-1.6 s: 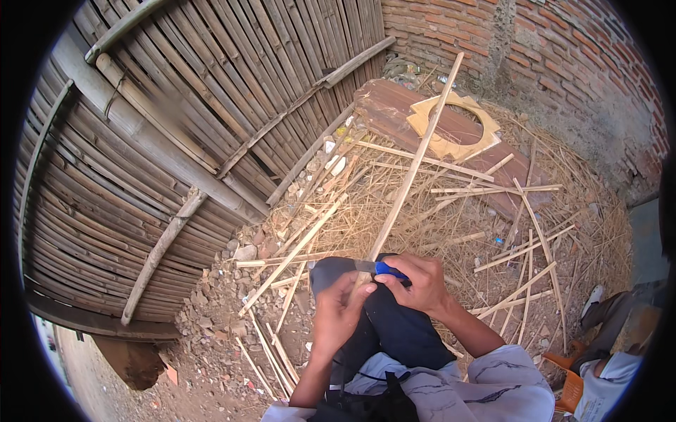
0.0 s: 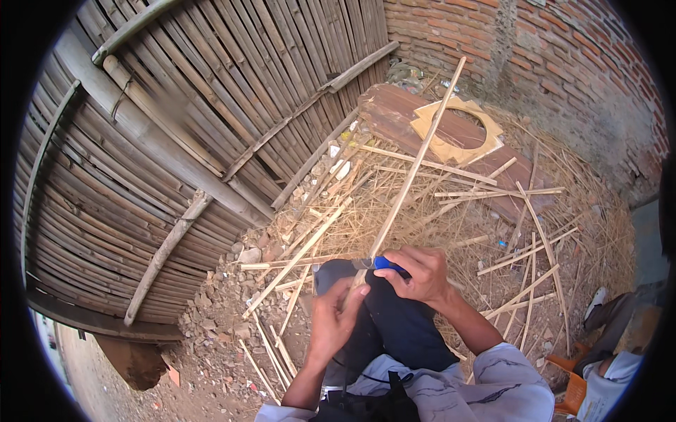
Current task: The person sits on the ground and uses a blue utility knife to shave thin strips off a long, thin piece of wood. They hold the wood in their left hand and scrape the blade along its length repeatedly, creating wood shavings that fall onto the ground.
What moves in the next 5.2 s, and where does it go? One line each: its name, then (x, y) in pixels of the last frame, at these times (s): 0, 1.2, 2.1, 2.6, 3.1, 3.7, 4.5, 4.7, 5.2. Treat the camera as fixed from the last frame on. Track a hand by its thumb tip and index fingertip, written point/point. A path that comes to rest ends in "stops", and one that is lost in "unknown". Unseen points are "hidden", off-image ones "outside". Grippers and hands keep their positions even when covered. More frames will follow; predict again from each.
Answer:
long thin bamboo strip: (413, 173) (404, 187) (444, 188) (449, 184) (436, 169) (431, 173) (430, 169) (421, 167) (412, 186)
blue utility knife: (381, 264) (481, 218) (450, 217) (449, 215) (392, 283) (422, 246) (390, 285) (388, 281) (413, 235)
left hand: (365, 289)/(363, 282) (340, 277)/(348, 310) (368, 277)/(382, 298) (392, 297)/(387, 284) (400, 298)/(379, 271) (389, 297)/(374, 280) (395, 295)/(376, 274) (393, 292)/(371, 272) (377, 293)/(364, 283)
right hand: (377, 270)/(386, 256) (467, 214)/(467, 205) (423, 219)/(418, 197) (434, 227)/(431, 201) (385, 292)/(394, 272) (411, 254)/(421, 240) (382, 293)/(392, 275) (381, 291)/(391, 272) (407, 240)/(416, 228)

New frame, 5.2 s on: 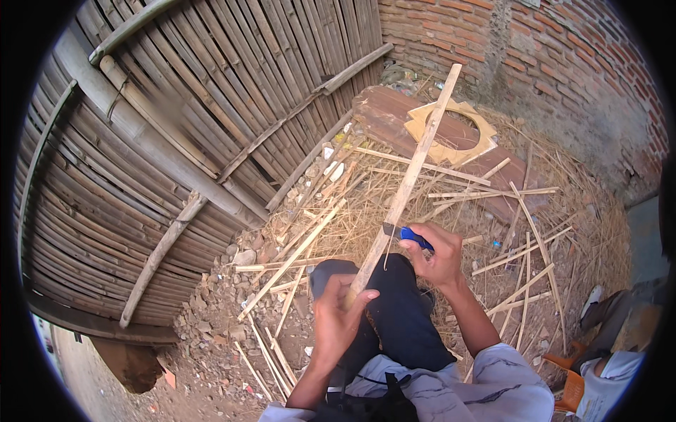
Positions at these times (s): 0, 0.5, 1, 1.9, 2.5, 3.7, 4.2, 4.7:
long thin bamboo strip: (407, 187) (371, 243) (393, 171) (415, 178) (402, 248) (387, 182) (401, 166) (412, 156)
blue utility knife: (408, 235) (492, 165) (446, 207) (402, 249) (491, 160) (451, 263) (451, 266) (451, 269)
left hand: (372, 293)/(359, 283) (332, 313)/(327, 316) (348, 289)/(355, 289) (369, 289)/(364, 276) (338, 326)/(342, 322) (332, 287)/(355, 296) (365, 305)/(359, 294) (368, 299)/(359, 292)
right hand: (401, 240)/(411, 228) (485, 163)/(487, 163) (436, 213)/(442, 206) (397, 252)/(408, 239) (482, 153)/(484, 156) (446, 266)/(450, 265) (445, 270)/(448, 268) (445, 272)/(449, 272)

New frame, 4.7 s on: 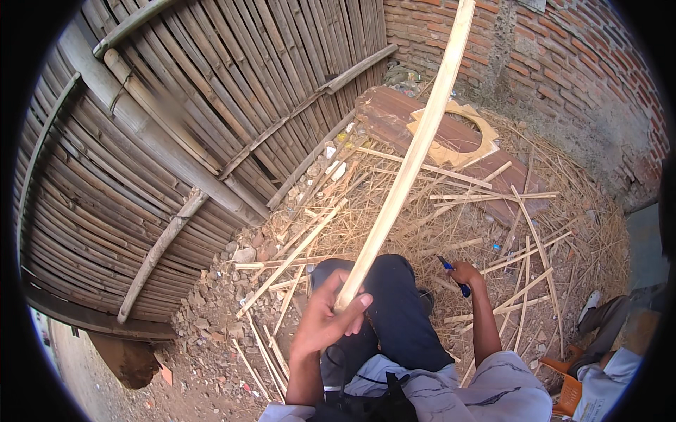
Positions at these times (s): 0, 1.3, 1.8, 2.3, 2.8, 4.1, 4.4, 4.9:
long thin bamboo strip: (416, 156) (410, 176) (430, 180) (427, 172) (420, 166) (410, 219) (420, 181) (419, 168)
blue utility knife: (451, 270) (453, 272) (450, 255) (458, 237) (397, 273) (486, 169) (412, 250) (388, 269)
left hand: (370, 298)/(360, 291) (340, 280)/(364, 299) (351, 285)/(364, 293) (363, 282)/(371, 279) (371, 287)/(368, 272) (357, 309)/(358, 300) (363, 288)/(374, 281) (370, 280)/(374, 290)
right hand: (445, 274)/(449, 273) (447, 274)/(449, 274) (447, 256)/(449, 258) (452, 244)/(437, 234) (388, 286)/(394, 264) (482, 171)/(480, 165) (404, 257)/(411, 240) (380, 280)/(390, 261)

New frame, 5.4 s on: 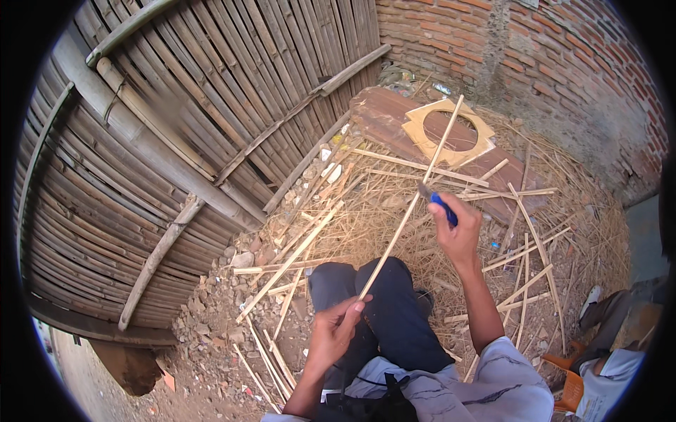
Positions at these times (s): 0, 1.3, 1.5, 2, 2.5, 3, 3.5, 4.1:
long thin bamboo strip: (407, 216) (411, 235) (422, 228) (425, 195) (423, 173) (420, 165) (409, 187) (432, 188)
blue utility knife: (438, 203) (442, 217) (453, 209) (432, 228) (387, 281) (383, 283) (440, 233) (427, 242)
left hand: (358, 305)/(367, 299) (355, 298)/(374, 304) (356, 302)/(374, 296) (358, 307)/(367, 314) (360, 292)/(369, 312) (357, 292)/(362, 323) (350, 305)/(360, 322) (375, 289)/(368, 287)
right hand: (429, 203)/(437, 193) (423, 219)/(411, 217) (435, 208)/(420, 210) (433, 233)/(426, 229) (380, 292)/(387, 275) (381, 288)/(389, 272) (429, 235)/(432, 224) (399, 247)/(398, 242)

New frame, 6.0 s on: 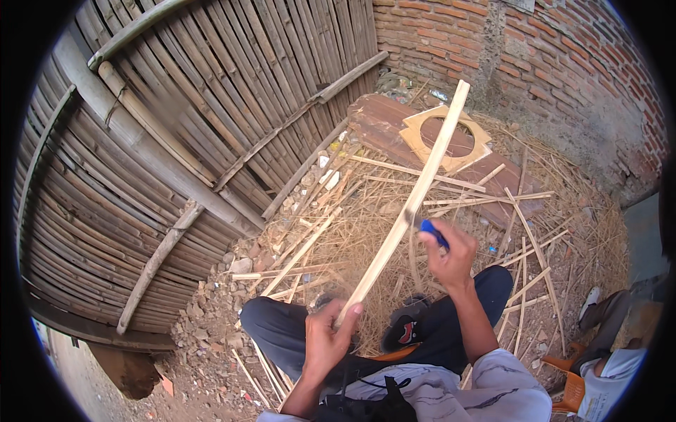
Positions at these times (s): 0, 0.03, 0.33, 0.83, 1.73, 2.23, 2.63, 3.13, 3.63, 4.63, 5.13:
long thin bamboo strip: (410, 211) (408, 217) (369, 233) (416, 219) (427, 209) (415, 203) (419, 197) (414, 201) (378, 270) (399, 225) (374, 250)
blue utility knife: (429, 228) (443, 212) (470, 192) (431, 232) (452, 231) (423, 261) (398, 272) (394, 274) (484, 178) (385, 280) (435, 227)
left hand: (358, 307)/(355, 314) (357, 311)/(354, 318) (338, 313)/(338, 323) (365, 307)/(363, 310) (382, 295)/(383, 287) (378, 283)/(382, 276) (387, 282)/(381, 272) (382, 285)/(382, 281) (358, 313)/(363, 323) (373, 288)/(370, 297) (354, 299)/(351, 308)
right hand: (419, 232)/(428, 223) (433, 215)/(441, 208) (461, 189)/(465, 190) (406, 238)/(402, 227) (418, 237)/(413, 224) (407, 268)/(414, 249) (396, 280)/(398, 261) (391, 282)/(396, 263) (472, 183)/(474, 177) (382, 289)/(388, 271) (427, 233)/(434, 218)

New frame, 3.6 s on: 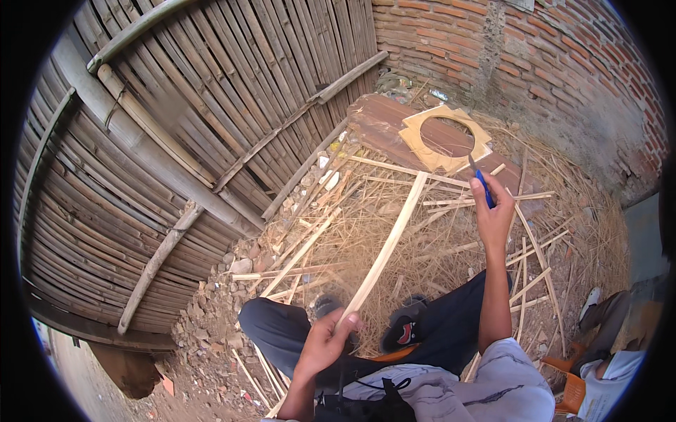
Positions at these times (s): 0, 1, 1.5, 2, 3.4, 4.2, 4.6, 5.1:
long thin bamboo strip: (375, 272) (395, 227) (370, 252) (394, 227) (392, 230) (366, 253) (391, 228) (387, 232)
blue utility knife: (481, 179) (381, 282) (431, 228) (378, 285) (377, 288) (441, 230) (378, 288) (375, 284)
left hand: (354, 315)/(360, 324) (369, 290)/(366, 299) (350, 301)/(348, 309) (373, 294)/(359, 289) (369, 292)/(363, 290) (352, 299)/(346, 302) (369, 293)/(362, 291) (364, 289)/(360, 290)
right hand: (468, 184)/(470, 177) (378, 291)/(383, 273) (422, 235)/(430, 220) (377, 294)/(380, 274) (374, 298)/(378, 278) (431, 233)/(437, 221) (372, 299)/(378, 279) (372, 292)/(377, 275)

